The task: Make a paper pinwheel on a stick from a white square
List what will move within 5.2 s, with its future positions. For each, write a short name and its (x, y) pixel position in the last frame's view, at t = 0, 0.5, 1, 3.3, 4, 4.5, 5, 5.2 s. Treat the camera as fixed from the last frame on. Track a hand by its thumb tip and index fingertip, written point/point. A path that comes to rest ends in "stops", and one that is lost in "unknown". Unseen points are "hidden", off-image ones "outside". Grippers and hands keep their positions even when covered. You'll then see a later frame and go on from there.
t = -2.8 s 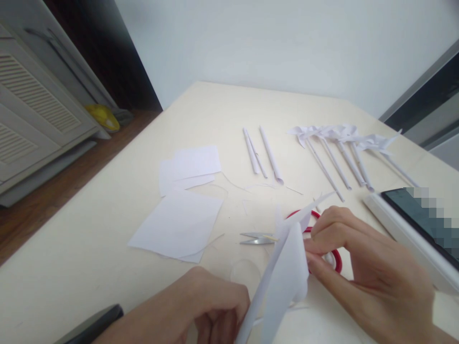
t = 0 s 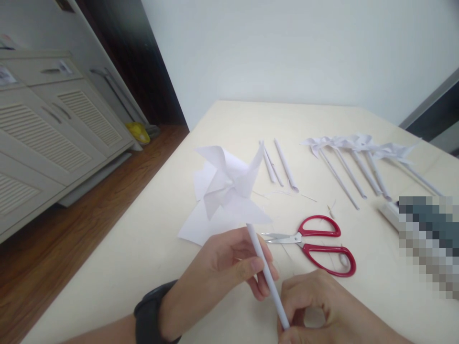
white paper pinwheel on a stick: (238, 201) (241, 205) (240, 205) (242, 211) (243, 207) (241, 208) (265, 175) (271, 165)
left hand: (271, 258)/(276, 265) (275, 264)/(278, 272) (273, 267)/(280, 270) (218, 200)/(233, 204) (231, 210)/(237, 211) (239, 216)/(240, 211) (228, 199)/(232, 195) (218, 193)/(222, 189)
right hand: (279, 343)/outside outside (283, 338)/outside (332, 300)/(330, 295) (333, 290)/(331, 302) unknown

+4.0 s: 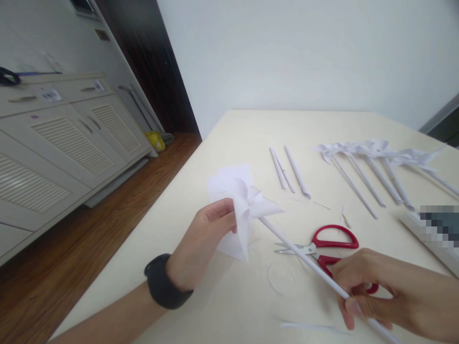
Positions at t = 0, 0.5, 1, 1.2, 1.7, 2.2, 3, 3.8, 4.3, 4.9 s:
white paper pinwheel on a stick: (256, 212) (256, 213) (281, 184) (288, 175) (270, 203) (262, 197) (256, 197) (267, 184) (270, 188) (330, 143)
left hand: (246, 215)/(251, 216) (253, 221)/(255, 216) (242, 205)/(246, 200) (232, 198)/(237, 194) (232, 190)/(237, 184) (250, 219)/(257, 208) (246, 220)/(251, 208) (246, 226)/(251, 225) (246, 212)/(248, 227) (248, 216)/(251, 228)

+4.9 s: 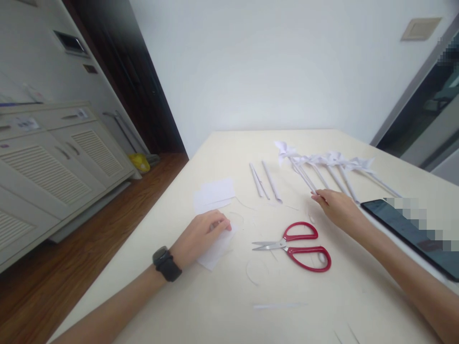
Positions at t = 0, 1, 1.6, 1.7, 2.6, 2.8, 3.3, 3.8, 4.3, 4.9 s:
white paper pinwheel on a stick: (288, 158) (284, 166) stops
white paper square: (216, 250) (216, 250) (213, 229) (206, 201) (256, 232) (258, 239) (253, 239) (245, 242) (255, 249) (270, 237)
left hand: (227, 220)/(231, 232) (222, 232)/(220, 211) (212, 213)/(216, 199) (204, 199)/(205, 196) (248, 241)/(255, 227) (252, 242)/(260, 226) (253, 241)/(257, 222) (252, 251)/(257, 217) (255, 261)/(257, 242) (258, 268)/(255, 260)
right hand: (313, 204)/(313, 198) (286, 220)/(279, 222) (285, 225)/(278, 227) (285, 225)/(277, 227) (273, 226)/(267, 228) (271, 239)/(255, 216) (278, 242)/(251, 217) (257, 275)/(241, 231) (261, 258)/(258, 234) (270, 248)/(274, 256)

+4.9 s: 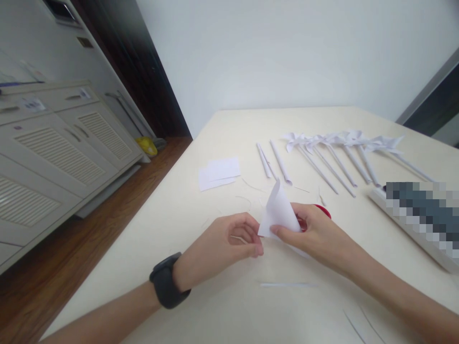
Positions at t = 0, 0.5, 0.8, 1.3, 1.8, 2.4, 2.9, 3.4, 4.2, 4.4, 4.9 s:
white paper square: (280, 216) (281, 217) (280, 218) (280, 218) (280, 218) (280, 218) (275, 227) (276, 227) (278, 223) (276, 222) (273, 221)
left hand: (264, 248)/(261, 240) (263, 239)/(259, 241) (263, 238)/(259, 240) (263, 236)/(258, 238) (262, 238)/(258, 240) (261, 241)/(258, 242) (259, 235)/(256, 241) (261, 236)/(258, 244) (256, 232)/(254, 237) (256, 232)/(254, 236) (252, 227)/(250, 232)
right hand: (278, 228)/(283, 236) (278, 230)/(282, 236) (277, 231)/(281, 236) (275, 232)/(281, 237) (275, 230)/(283, 238) (275, 231)/(281, 240) (323, 189)/(344, 201) (341, 185)/(367, 200) (276, 230)/(272, 229) (276, 228)/(273, 227) (276, 221)/(284, 228)

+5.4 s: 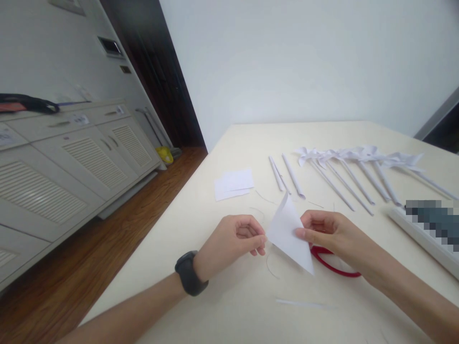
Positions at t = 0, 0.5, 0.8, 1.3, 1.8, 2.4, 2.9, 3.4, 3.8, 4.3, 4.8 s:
white paper square: (288, 232) (289, 233) (287, 230) (287, 227) (286, 223) (282, 216) (278, 209) (290, 248) (293, 241) (293, 237) (288, 231)
left hand: (267, 237)/(265, 241) (268, 237)/(266, 241) (267, 235)/(265, 239) (267, 233)/(264, 238) (269, 232)/(263, 235) (263, 227)/(260, 231) (261, 223)/(259, 227) (252, 233)/(262, 234) (254, 235)/(266, 235) (263, 227)/(269, 241) (265, 226)/(265, 239)
right hand: (297, 229)/(306, 239) (298, 228)/(313, 240) (299, 227)/(315, 243) (298, 227)/(306, 244) (299, 226)/(323, 242) (300, 223)/(313, 244) (300, 223)/(312, 242) (315, 213)/(308, 248) (297, 230)/(302, 243) (299, 231)/(309, 244) (294, 234)/(299, 249)

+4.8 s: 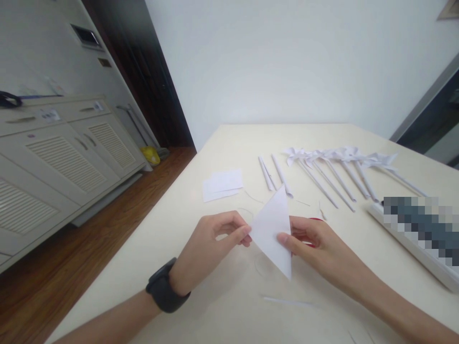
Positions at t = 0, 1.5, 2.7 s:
white paper square: (273, 230) (270, 218) (260, 208)
left hand: (250, 227)/(250, 240) (248, 226)/(245, 237) (242, 213)/(239, 224)

